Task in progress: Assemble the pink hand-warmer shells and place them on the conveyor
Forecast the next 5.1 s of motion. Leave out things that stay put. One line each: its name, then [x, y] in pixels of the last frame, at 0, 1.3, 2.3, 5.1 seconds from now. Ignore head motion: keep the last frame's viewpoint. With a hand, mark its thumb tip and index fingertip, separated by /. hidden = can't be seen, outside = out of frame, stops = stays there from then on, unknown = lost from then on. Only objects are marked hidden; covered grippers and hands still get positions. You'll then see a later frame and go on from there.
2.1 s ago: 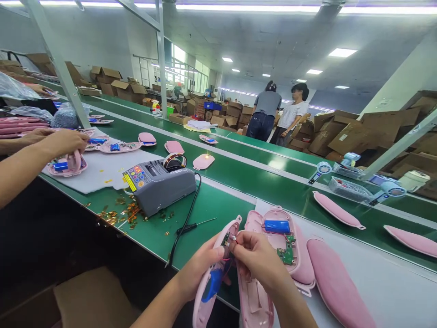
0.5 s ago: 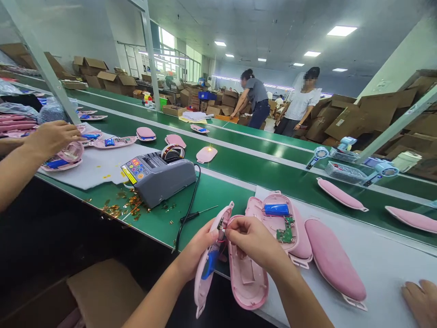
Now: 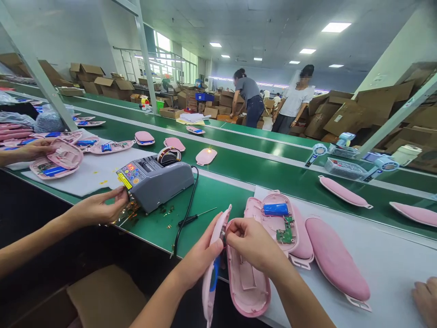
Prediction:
pink hand-warmer shell: [231, 269] [231, 247] [222, 251] [253, 308]
left hand: [221, 241]/[226, 214] [221, 232]/[215, 212] [217, 235]/[227, 236] outside/[242, 244]
right hand: [230, 241]/[231, 243] [245, 260]/[247, 243] [235, 267]/[239, 247] unknown

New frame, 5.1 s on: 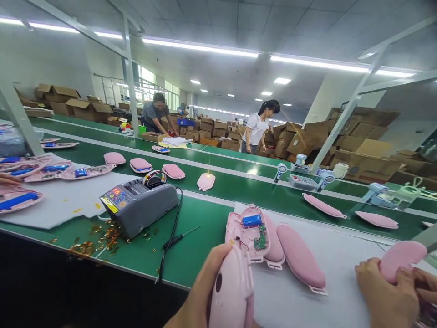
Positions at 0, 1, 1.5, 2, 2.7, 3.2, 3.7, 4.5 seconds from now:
pink hand-warmer shell: [232, 290] [223, 299] [247, 257] [244, 253] [245, 248] [249, 177] [253, 180] [253, 188]
pink hand-warmer shell: [249, 232] [249, 232] [249, 232] [249, 232] [249, 232] [249, 232] [248, 231] [232, 237]
left hand: [235, 315]/[223, 244] [234, 260]/[256, 266] [225, 276]/[233, 265] [227, 263]/[235, 256] [233, 270]/[237, 261] [215, 168]/[223, 166] [237, 221]/[235, 220] [227, 228]/[231, 220]

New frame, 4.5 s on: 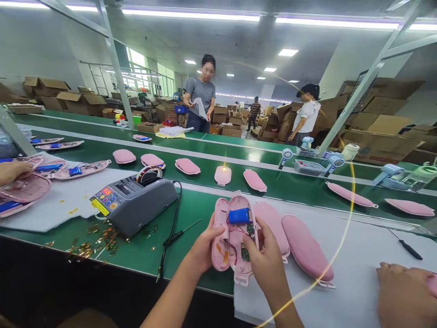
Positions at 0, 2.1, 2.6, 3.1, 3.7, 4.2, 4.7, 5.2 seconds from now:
pink hand-warmer shell: [234, 237] [210, 289] [220, 255] [220, 263] [226, 262] [228, 275] [229, 280] [222, 285]
left hand: [227, 227]/[232, 216] [204, 226]/[240, 265] [207, 229]/[215, 205] [213, 235]/[224, 218] [209, 227]/[230, 228] [196, 226]/[225, 225] [197, 236]/[233, 242] [194, 230]/[220, 221]
right hand: [246, 234]/[251, 220] outside/[218, 257] [217, 253]/[219, 230] [231, 262]/[238, 241] [251, 249]/[247, 235] [267, 256]/[259, 242] [261, 265]/[256, 250] [264, 261]/[260, 251]

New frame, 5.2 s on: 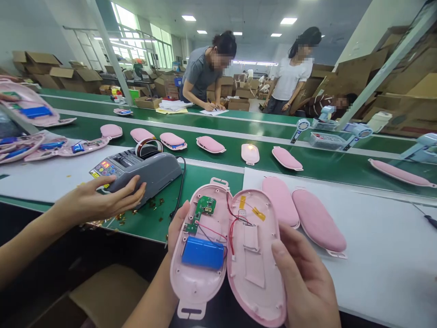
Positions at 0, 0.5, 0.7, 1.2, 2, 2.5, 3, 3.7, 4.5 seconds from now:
pink hand-warmer shell: [227, 253] [227, 253] [225, 248] [227, 248] [231, 239] [229, 250] [229, 249] [229, 244] [230, 241]
black-handled screwdriver: [175, 211] [175, 211] [175, 211] [175, 211] [175, 211] [175, 211] [204, 166] [259, 251] [256, 256]
left hand: [196, 202]/[224, 193] [193, 205]/[223, 197] [205, 206]/[230, 208] [209, 209]/[233, 215] [202, 208]/[231, 215] [206, 214]/[221, 208] [208, 217]/[226, 213] [207, 219]/[229, 219] [210, 219]/[230, 221]
right hand: [275, 233]/[269, 223] [277, 238]/[276, 234] [270, 232]/[267, 226] [252, 245]/[238, 253] [249, 241]/[235, 246] [209, 206]/[204, 208] [216, 173]/[213, 177] [247, 234]/[244, 241] [245, 234]/[239, 242]

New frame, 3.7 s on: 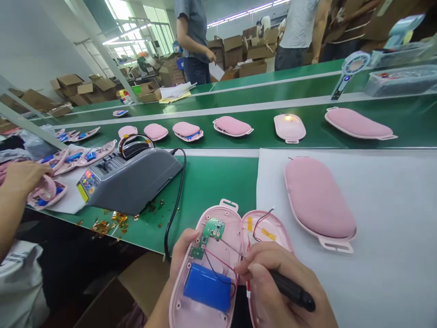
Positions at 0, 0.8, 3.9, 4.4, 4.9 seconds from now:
pink hand-warmer shell: [232, 269] [233, 267] [237, 263] [235, 272] [232, 282]
black-handled screwdriver: [280, 282] [276, 292] hidden [182, 208] [173, 199]
left hand: [203, 230]/[233, 230] [205, 232]/[234, 234] [204, 229]/[221, 225] unknown
right hand: [255, 266]/[248, 280] [250, 266]/[240, 282] unknown

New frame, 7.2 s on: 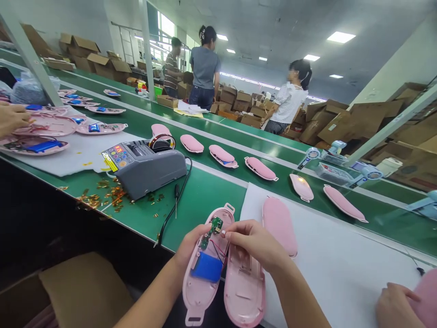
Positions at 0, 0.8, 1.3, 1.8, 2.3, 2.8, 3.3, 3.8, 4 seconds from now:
pink hand-warmer shell: [225, 271] [226, 267] [228, 267] [229, 268] [233, 257] [229, 267] [232, 271] [236, 271] [231, 264]
left hand: [214, 225]/[233, 232] [221, 225]/[233, 226] [222, 224]/[232, 214] unknown
right hand: [226, 236]/[226, 244] [229, 236]/[230, 240] [231, 236]/[232, 241] [231, 233]/[231, 241] [248, 214]/[246, 209] [230, 229]/[228, 238] [231, 237]/[233, 245] [233, 231]/[236, 241] [248, 250]/[255, 234]

